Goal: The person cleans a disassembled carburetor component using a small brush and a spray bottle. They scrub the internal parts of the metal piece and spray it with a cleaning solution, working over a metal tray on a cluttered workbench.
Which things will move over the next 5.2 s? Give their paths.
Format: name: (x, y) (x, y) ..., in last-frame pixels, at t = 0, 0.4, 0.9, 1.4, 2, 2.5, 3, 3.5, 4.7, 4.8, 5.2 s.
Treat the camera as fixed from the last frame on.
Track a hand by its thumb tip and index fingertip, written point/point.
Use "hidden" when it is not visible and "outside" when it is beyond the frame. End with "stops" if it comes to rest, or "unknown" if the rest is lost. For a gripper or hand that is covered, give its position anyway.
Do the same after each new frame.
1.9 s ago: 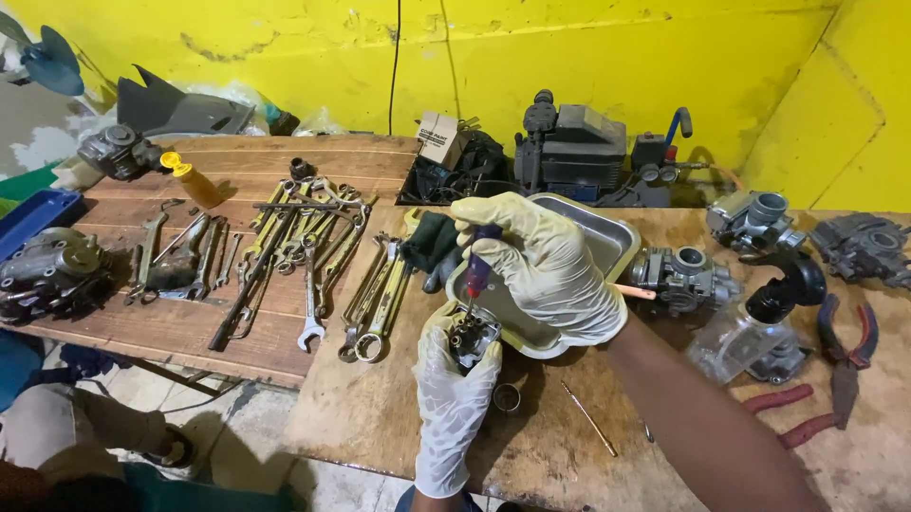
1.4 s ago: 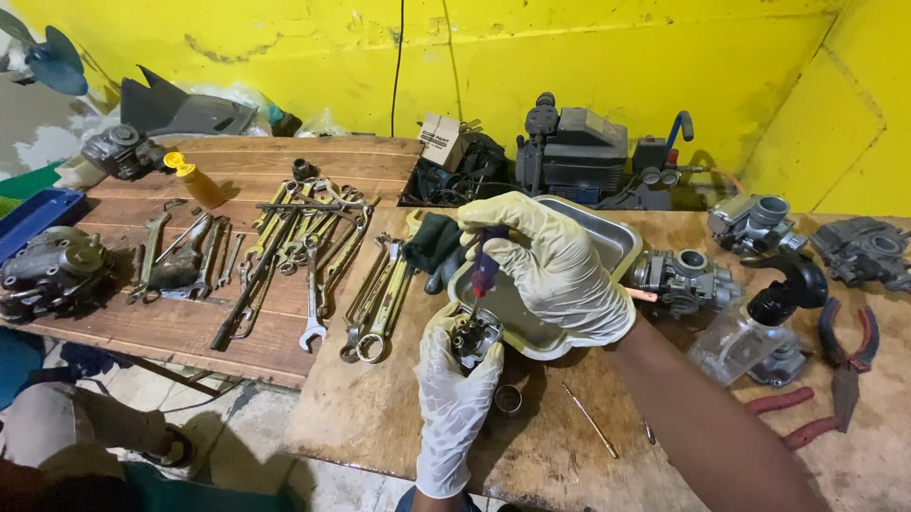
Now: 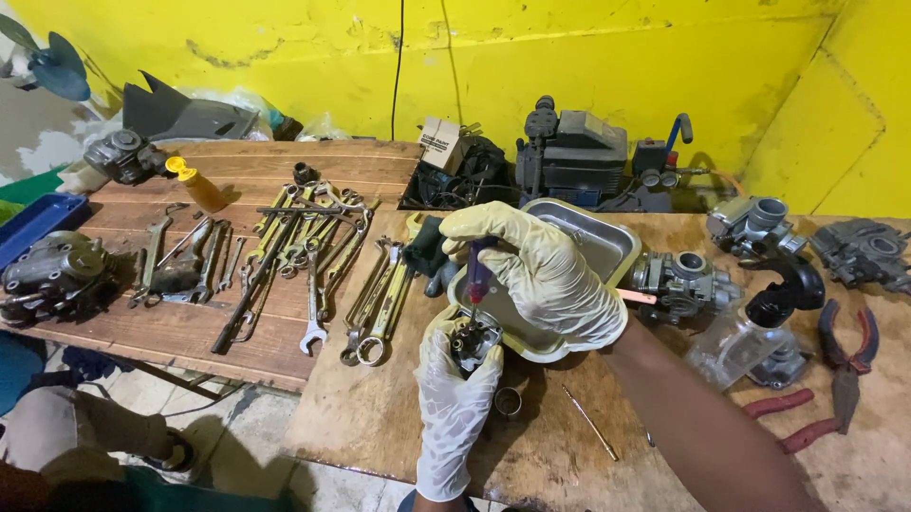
right hand: (476, 248)/(447, 227) (455, 280)/(451, 239) (458, 277)/(455, 229) (455, 278)/(449, 227) (460, 275)/(442, 234) (465, 271)/(444, 235) (453, 287)/(445, 224) (468, 268)/(438, 228) (460, 281)/(451, 223) (486, 261)/(449, 221) (460, 283)/(453, 232)

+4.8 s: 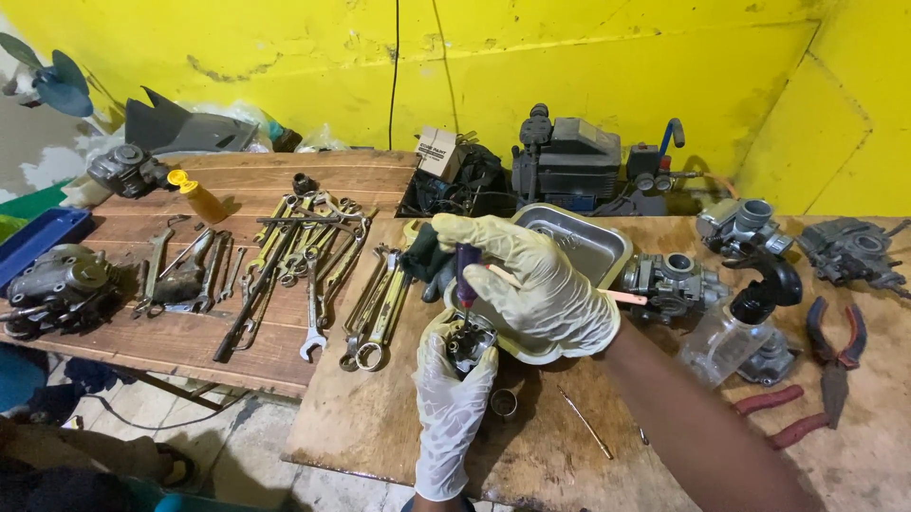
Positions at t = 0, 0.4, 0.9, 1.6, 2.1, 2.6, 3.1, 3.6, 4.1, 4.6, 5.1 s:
purple and red handled screwdriver: (465, 297) (469, 302) (468, 303) (469, 295) (470, 295) (467, 298) (466, 300) (468, 301) (466, 299) (467, 296) (482, 285)
right hand: (477, 265)/(441, 227) (452, 286)/(445, 237) (449, 286)/(439, 240) (459, 267)/(451, 229) (467, 261)/(457, 227) (457, 280)/(450, 222) (452, 279)/(444, 234) (452, 275)/(444, 238) (450, 279)/(441, 233) (461, 264)/(440, 226) (471, 251)/(482, 202)

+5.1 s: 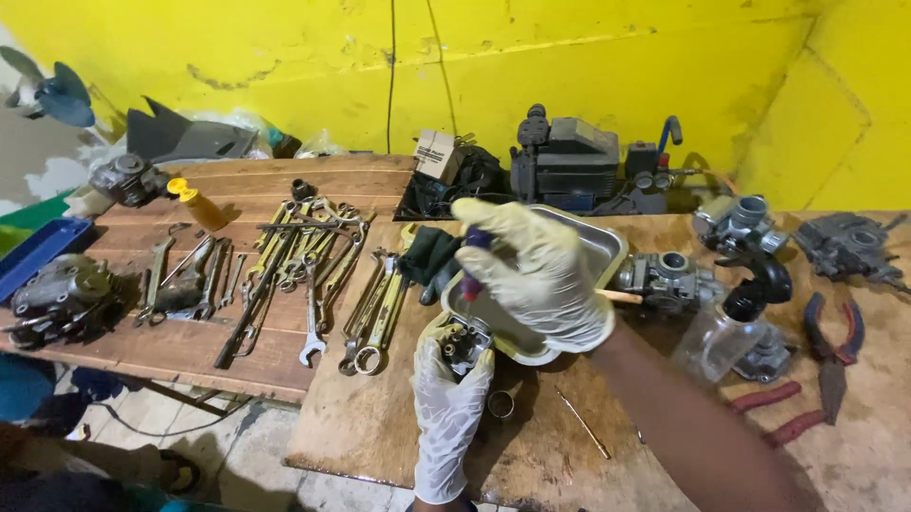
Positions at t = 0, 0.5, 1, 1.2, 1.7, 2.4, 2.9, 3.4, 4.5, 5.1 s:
purple and red handled screwdriver: (470, 290) (461, 300) (461, 301) (460, 301) (458, 303) (462, 299) (461, 302) (460, 305) (453, 308) (450, 307)
right hand: (459, 256)/(467, 208) (449, 263)/(446, 225) (448, 263)/(448, 226) (446, 273)/(446, 226) (446, 277)/(433, 245) (451, 261)/(455, 219) (440, 271)/(455, 224) (439, 279)/(457, 228) (439, 291)/(434, 246) (430, 280)/(433, 246)

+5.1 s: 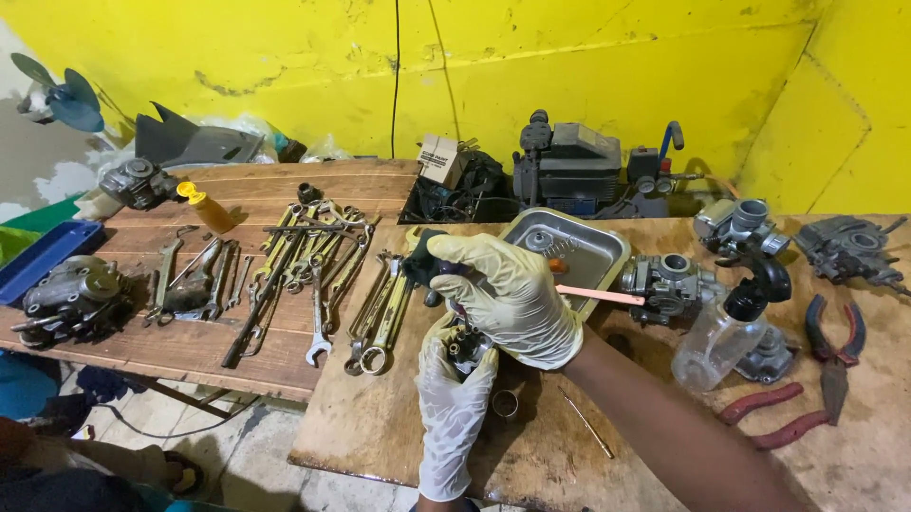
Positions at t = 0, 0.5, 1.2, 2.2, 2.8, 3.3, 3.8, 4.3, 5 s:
purple and red handled screwdriver: (455, 304) (498, 240) (612, 381) stops
right hand: (436, 278)/(439, 245) (482, 239)/(468, 206) (551, 331)/(544, 318) (546, 335)/(533, 338) (543, 328)/(530, 335) (527, 317)/(527, 327) (534, 337)/(511, 338) (520, 324)/(526, 334) (531, 333)/(517, 343)

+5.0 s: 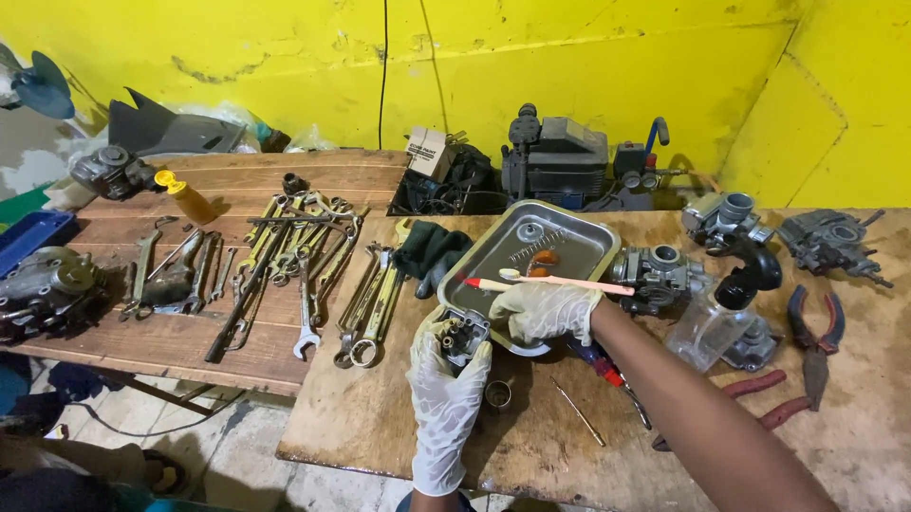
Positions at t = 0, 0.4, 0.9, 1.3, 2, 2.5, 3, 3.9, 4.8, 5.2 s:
small wooden paintbrush with red tip: (497, 286) (491, 286) (477, 287) (478, 279) (478, 263) (468, 233) (446, 265) stops
pink toothbrush: (567, 282) (567, 282) (567, 282) (567, 282) (567, 282) (567, 282) (507, 240) (518, 227) (488, 179) (504, 222)
right hand: (524, 323)/(509, 334) (501, 295)/(480, 282) (496, 317)/(465, 304) (504, 310)/(495, 320) (478, 262)/(463, 261) (465, 234)/(448, 219) (506, 233)/(494, 235) (557, 284)/(545, 277) (531, 255)/(521, 258) (531, 283)/(533, 292)

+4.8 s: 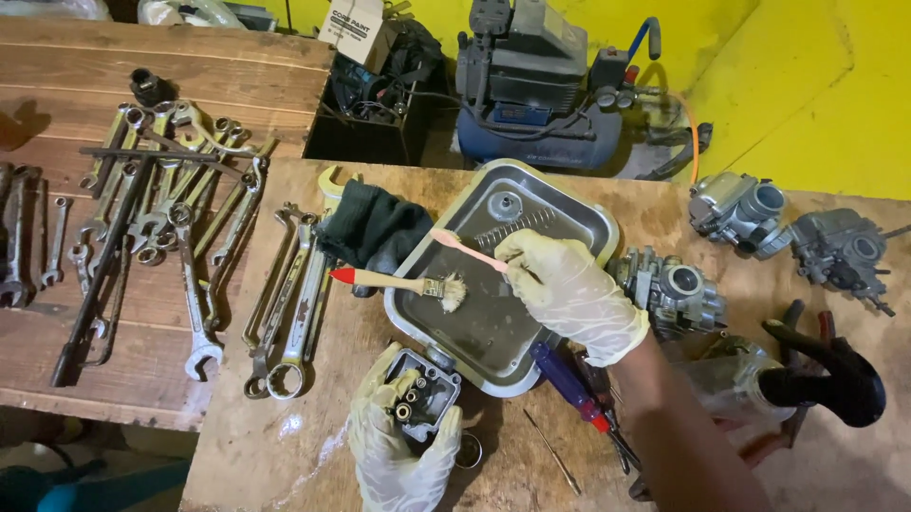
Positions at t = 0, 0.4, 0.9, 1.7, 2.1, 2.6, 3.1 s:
pink toothbrush: (498, 265) (500, 276) (495, 283) (501, 325) stops
left hand: (456, 409)/(410, 378) (454, 413)/(388, 382) (451, 410)/(395, 367) stops
right hand: (515, 266)/(501, 268) (504, 279)/(506, 291) (492, 287)/(510, 300) (482, 304)/(481, 309) (509, 322)/(513, 327) (505, 333)/(509, 338) (492, 359)/(506, 330)

